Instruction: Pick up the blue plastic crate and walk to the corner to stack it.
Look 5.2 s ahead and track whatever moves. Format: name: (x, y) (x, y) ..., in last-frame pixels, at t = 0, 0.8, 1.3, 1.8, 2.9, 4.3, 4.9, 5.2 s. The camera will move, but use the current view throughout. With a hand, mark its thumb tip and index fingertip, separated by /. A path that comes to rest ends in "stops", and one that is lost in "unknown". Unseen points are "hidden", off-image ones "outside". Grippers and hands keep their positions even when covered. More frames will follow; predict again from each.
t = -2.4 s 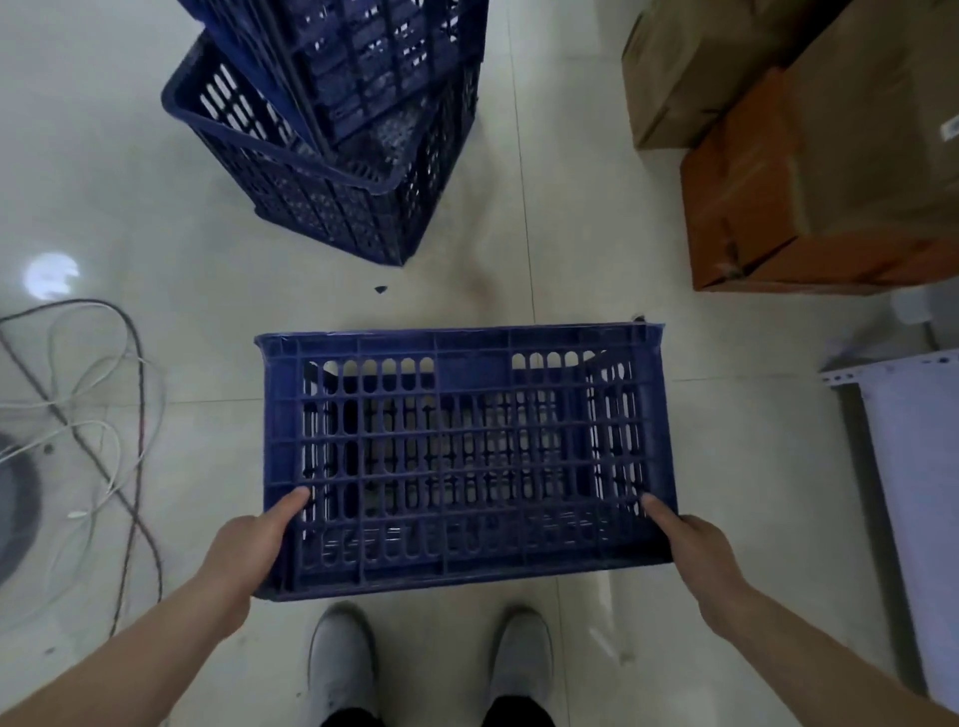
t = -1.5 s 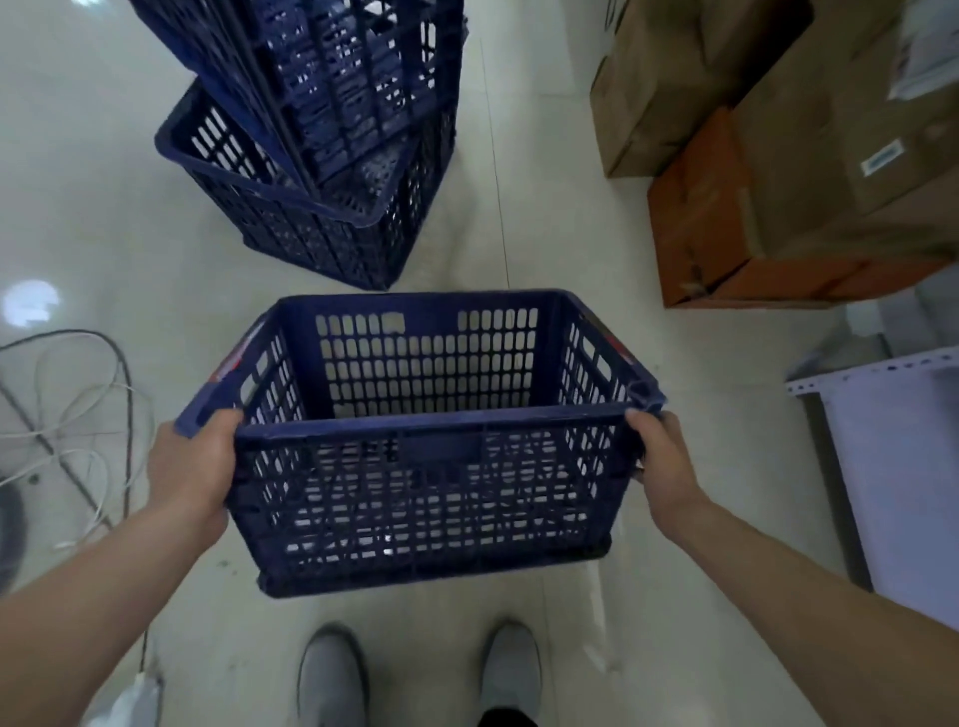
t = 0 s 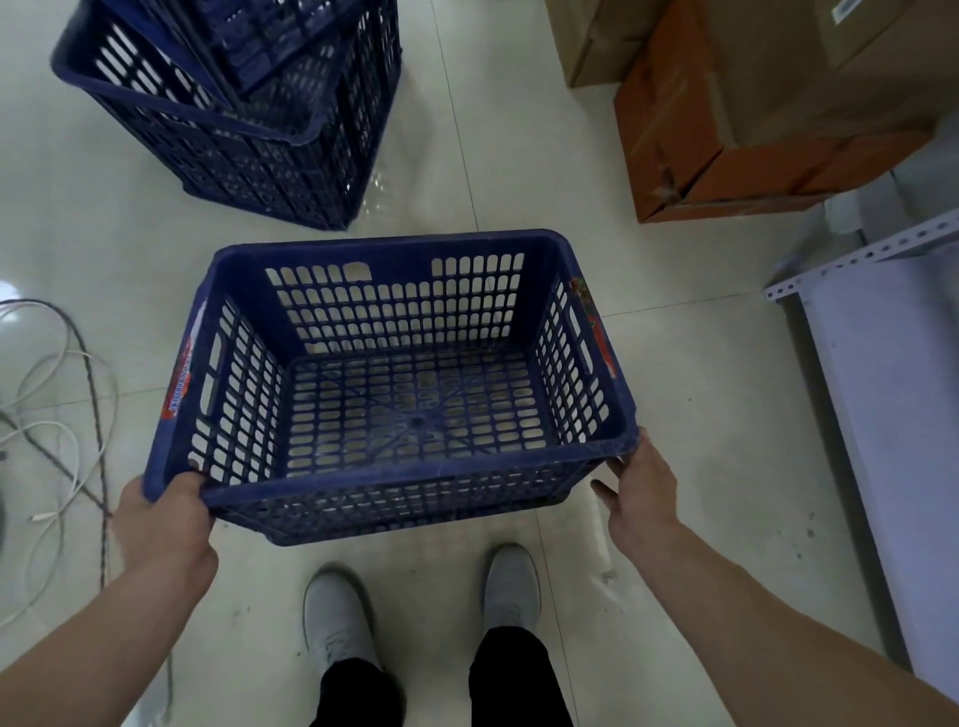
blue plastic crate with red labels: (402, 387) (413, 392) (410, 406) (411, 406) (459, 419) hidden hidden hidden
left hand: (196, 482)/(185, 459) (219, 519)/(207, 488) (223, 540)/(222, 510) (232, 525)/(222, 512) (304, 444)/(291, 424) unknown
right hand: (630, 435)/(612, 424) (615, 450)/(607, 476) (582, 507)/(588, 515) (580, 514)/(584, 522) (606, 410)/(620, 408) unknown

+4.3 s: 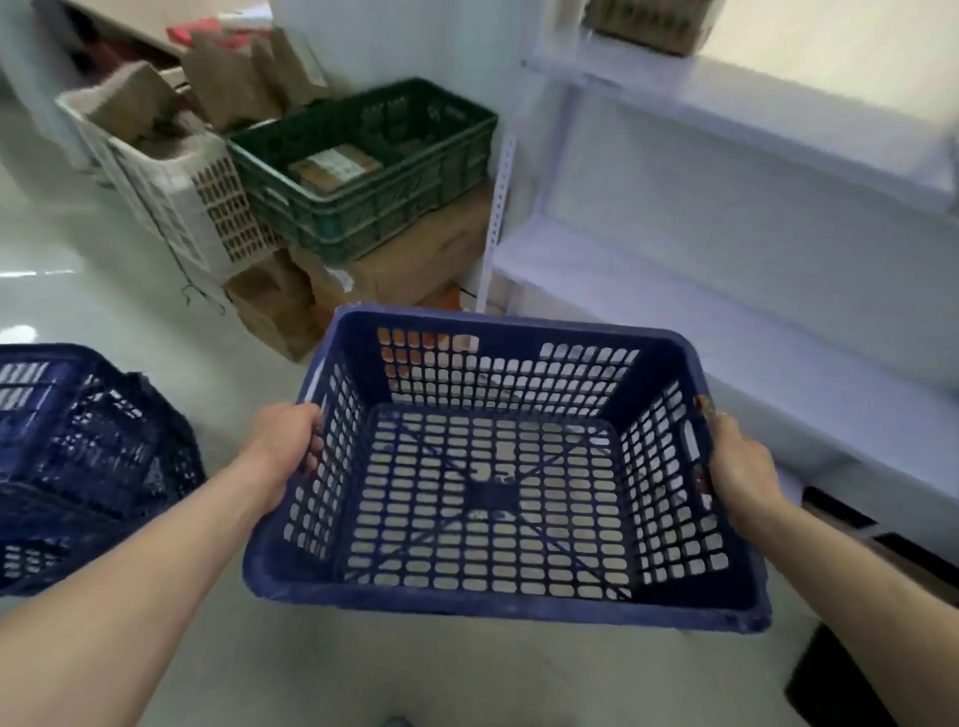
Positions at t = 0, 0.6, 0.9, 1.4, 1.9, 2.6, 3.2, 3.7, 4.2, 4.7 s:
blue plastic crate with red labels: (501, 472) (844, 576) outside outside outside outside outside outside outside outside
left hand: (316, 424)/(319, 427) (669, 437)/(675, 445) (792, 475)/(798, 479) outside outside outside outside outside outside outside
right hand: (724, 410)/(689, 453) outside outside outside unknown

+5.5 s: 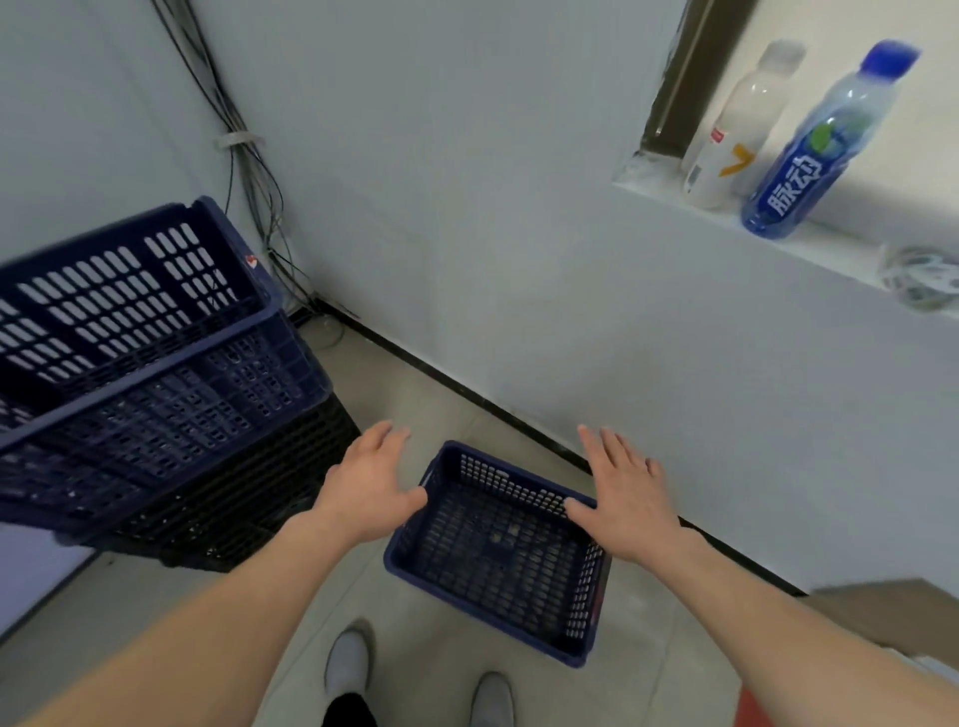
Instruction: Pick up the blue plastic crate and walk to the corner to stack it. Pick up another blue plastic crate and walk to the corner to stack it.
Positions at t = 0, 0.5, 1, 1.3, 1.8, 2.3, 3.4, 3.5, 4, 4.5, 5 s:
left hand: (422, 488)/(403, 424) (398, 484)/(372, 418) (91, 643)/(47, 564) outside outside unknown
right hand: (564, 491)/(585, 418) (547, 477)/(564, 398) (340, 533)/(343, 433) (75, 665)/(51, 548) outside outside unknown

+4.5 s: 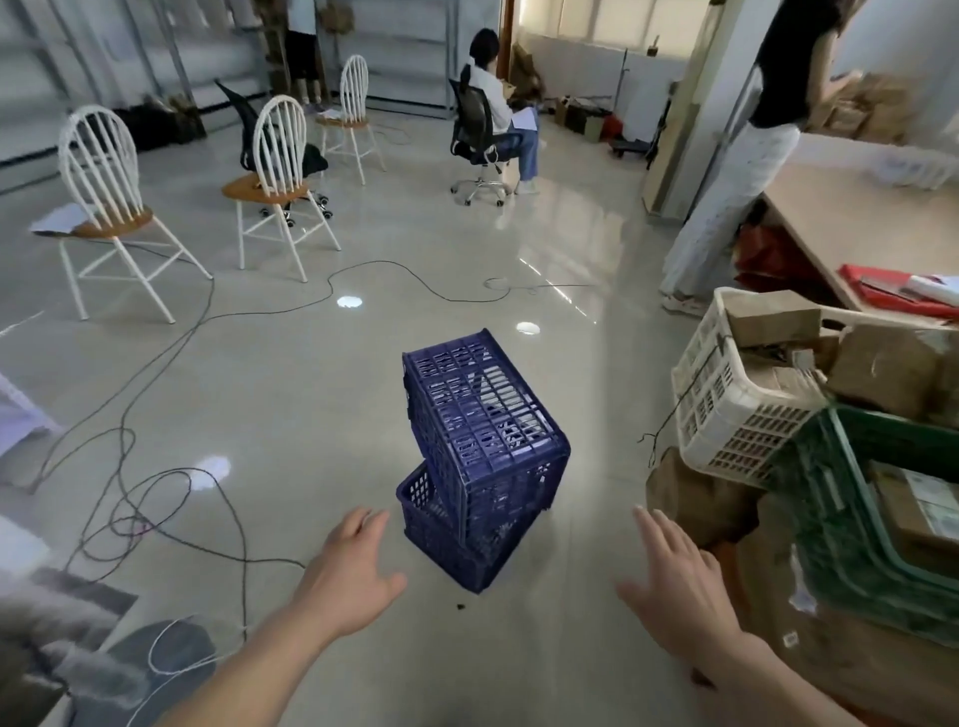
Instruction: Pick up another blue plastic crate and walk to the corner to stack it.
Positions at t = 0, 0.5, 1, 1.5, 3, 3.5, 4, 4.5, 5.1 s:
blue plastic crate with white scuffs: (484, 432) (484, 432) (478, 427) (476, 447) (490, 463) (495, 468) (498, 458) (490, 465) (481, 506)
left hand: (404, 570)/(382, 504) (416, 438)/(395, 406) (455, 402)/(438, 402) (450, 423)/(449, 422) (396, 387)/(422, 411) (413, 413)/(411, 409) (418, 403)/(419, 398) (404, 414)/(408, 406) (388, 462)/(391, 463)
right hand: (617, 570)/(642, 494) (561, 445)/(586, 397) (531, 399)/(547, 376) (522, 398)/(532, 402) (553, 362)/(558, 364) (570, 390)/(566, 388) (591, 407)/(584, 403) (581, 465)/(580, 462) (564, 506)/(569, 507)

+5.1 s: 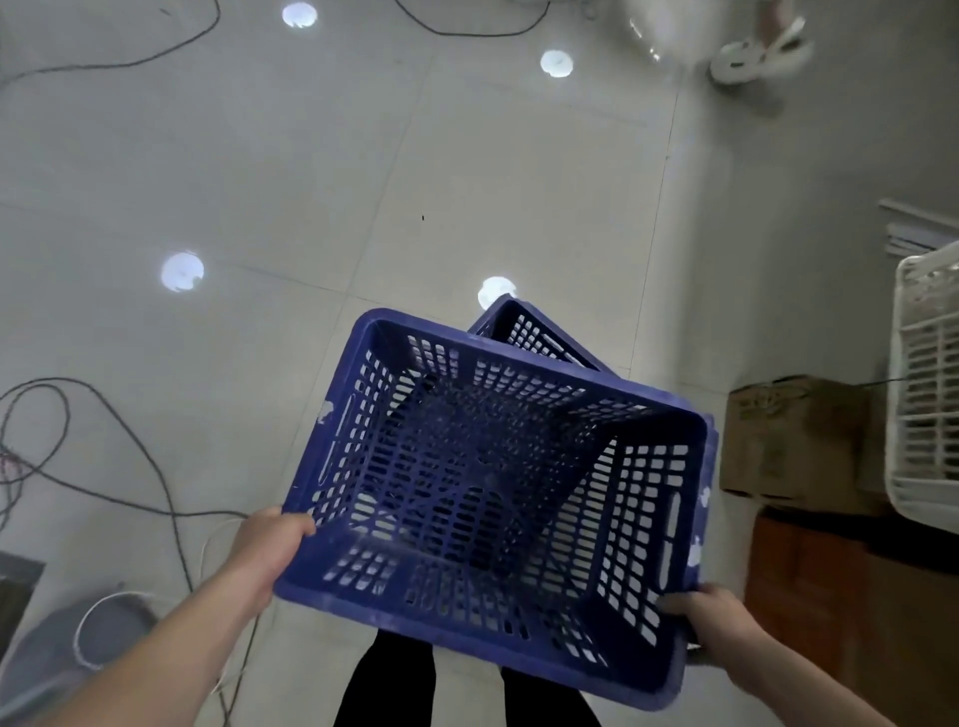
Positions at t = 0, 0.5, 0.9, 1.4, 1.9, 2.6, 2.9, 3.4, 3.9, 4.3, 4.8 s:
blue plastic crate with white scuffs: (494, 498) (497, 503) (493, 502) (491, 500) (497, 531) outside outside outside hidden hidden hidden
left hand: (308, 539)/(318, 527) (329, 527)/(342, 516) (334, 495)/(296, 479) (321, 485)/(319, 494) (322, 508)/(311, 493) (513, 630)/(509, 560) outside outside outside unknown
right hand: (657, 616)/(665, 612) (666, 458)/(665, 447) (644, 453)/(654, 444) (646, 441)/(661, 443) (678, 468)/(675, 474) outside outside unknown

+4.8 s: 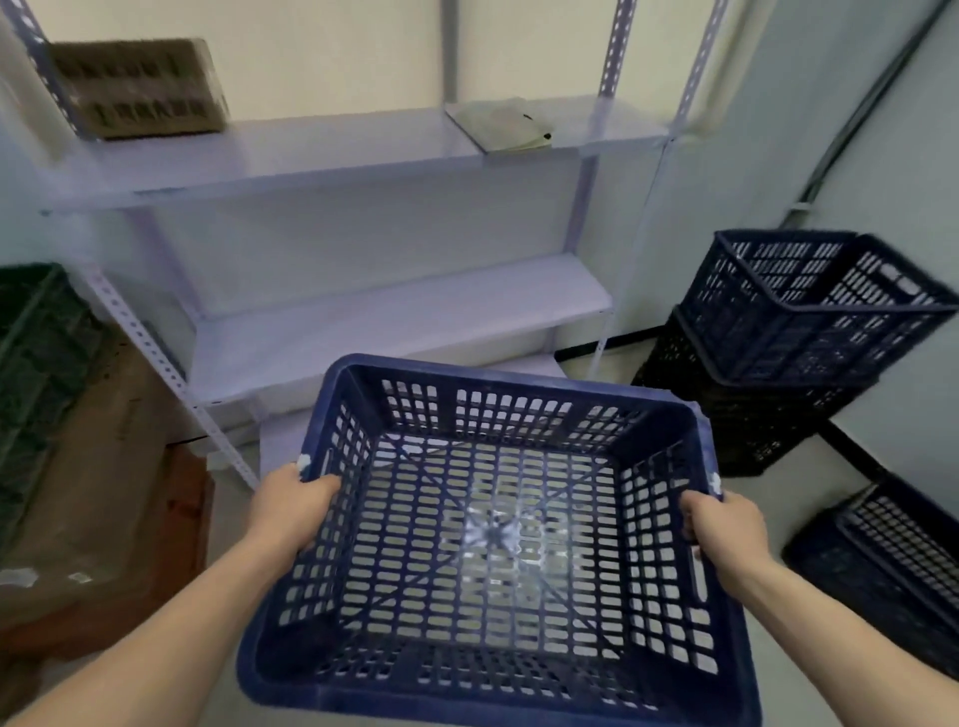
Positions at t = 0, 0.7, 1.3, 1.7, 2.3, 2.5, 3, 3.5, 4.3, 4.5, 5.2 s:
blue plastic crate with white scuffs: (502, 540) (739, 475) (863, 474) outside outside outside outside outside outside outside outside
left hand: (334, 478)/(335, 483) (602, 378)/(599, 381) (745, 362)/(736, 363) (861, 381)/(853, 379) outside outside outside outside/(957, 469) (934, 480)/(920, 470) (934, 483)/(928, 477) (954, 469)/(941, 462)
right hand: (686, 508)/(685, 515) outside outside outside outside outside outside outside outside outside outside

